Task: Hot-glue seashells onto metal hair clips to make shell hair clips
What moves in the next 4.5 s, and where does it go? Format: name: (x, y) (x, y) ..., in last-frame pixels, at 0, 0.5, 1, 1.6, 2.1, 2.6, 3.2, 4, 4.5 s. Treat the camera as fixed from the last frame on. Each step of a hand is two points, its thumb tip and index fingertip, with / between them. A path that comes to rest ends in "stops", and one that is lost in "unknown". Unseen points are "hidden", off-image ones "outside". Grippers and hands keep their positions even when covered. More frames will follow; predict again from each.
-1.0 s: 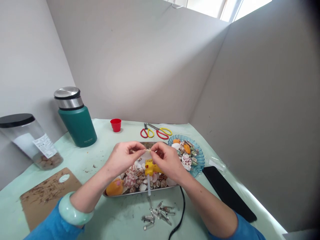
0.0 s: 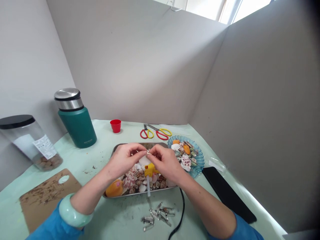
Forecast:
white scallop shell: (145, 160) (145, 159) (143, 159) (134, 176) stops
left hand: (146, 152)/(146, 154) (146, 150)/(145, 155) (145, 152)/(144, 156) (135, 166)/(137, 170) (142, 158)/(140, 164) (143, 160)/(141, 165) (146, 159)/(144, 165) (153, 160)/(158, 158) (154, 155)/(158, 158)
right hand: (149, 155)/(150, 158) (149, 155)/(150, 158) (148, 157)/(149, 159) (192, 156)/(194, 163) (192, 173)/(193, 176) (188, 145)/(188, 148) (185, 139)/(184, 141) (158, 159)/(156, 162) (154, 162)/(154, 154)

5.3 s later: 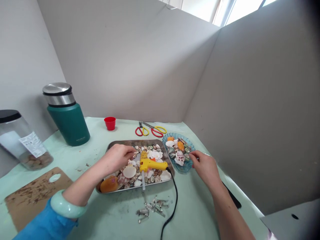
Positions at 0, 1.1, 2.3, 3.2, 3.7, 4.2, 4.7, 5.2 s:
yellow hot glue gun: (150, 165) (150, 165) (150, 165) (150, 165) (150, 165) (148, 165) (149, 163) (163, 146)
blue scalloped plate of shells: (179, 152) (179, 149) (169, 155) hidden hidden (22, 227) stops
left hand: (134, 153)/(136, 156) (130, 158)/(131, 160) (136, 192)/(140, 198) unknown
right hand: (190, 155)/(188, 156) (186, 162)/(188, 163) (190, 166)/(193, 171) unknown

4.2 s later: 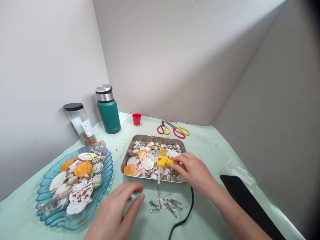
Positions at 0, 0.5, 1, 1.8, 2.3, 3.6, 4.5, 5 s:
yellow hot glue gun: (166, 161) (166, 160) (183, 146) (176, 153) (175, 155) (180, 143) (178, 148) (172, 154)
metal hair clip: hidden hidden hidden hidden hidden (160, 153) (145, 145) (145, 144)
left hand: (143, 202)/(145, 194) (149, 177)/(146, 184) (149, 161)/(150, 159) (148, 163)/(148, 166) (147, 159)/(150, 160) (162, 155)/(162, 154) (147, 145)/(145, 146) (146, 145)/(146, 145)
right hand: (174, 164)/(174, 164) (177, 166)/(173, 162) (181, 151)/(174, 151) (167, 159)/(168, 158) (167, 162)/(169, 166) (166, 152)/(168, 146) (170, 153)/(168, 155) (165, 161)/(163, 167)

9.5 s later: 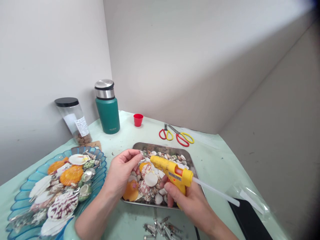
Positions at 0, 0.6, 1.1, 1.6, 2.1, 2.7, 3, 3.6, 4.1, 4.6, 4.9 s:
yellow hot glue gun: (174, 173) (173, 175) (173, 175) (174, 174) (176, 173) (176, 173) (174, 175) (175, 173) (175, 173) (176, 173) (181, 167)
right hand: (166, 183)/(163, 185) (166, 185)/(163, 187) (165, 185)/(163, 187) (166, 184)/(164, 187) (167, 183)/(165, 189) (167, 182)/(165, 188) (166, 184)/(164, 189) (168, 185)/(165, 191) (168, 185)/(166, 192) (170, 183)/(167, 186) (177, 177)/(184, 180)

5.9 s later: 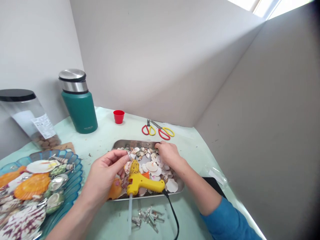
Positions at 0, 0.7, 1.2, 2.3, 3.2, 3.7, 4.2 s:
metal hair clip: (129, 155) (131, 156) (135, 158) hidden hidden hidden hidden
small green spiral shell: hidden (147, 152) (139, 158) (137, 158) stops
left hand: (129, 157)/(127, 155) (132, 156)/(131, 158) (137, 158)/(133, 160) (133, 160)/(131, 161) (130, 163)/(133, 165) (130, 161)/(133, 161) (132, 161)/(134, 162)
right hand: (160, 151)/(157, 150) (151, 158)/(146, 152) (144, 163)/(140, 157) (143, 163)/(138, 154) (144, 163)/(135, 161) (144, 164)/(137, 156) (143, 165)/(137, 158)

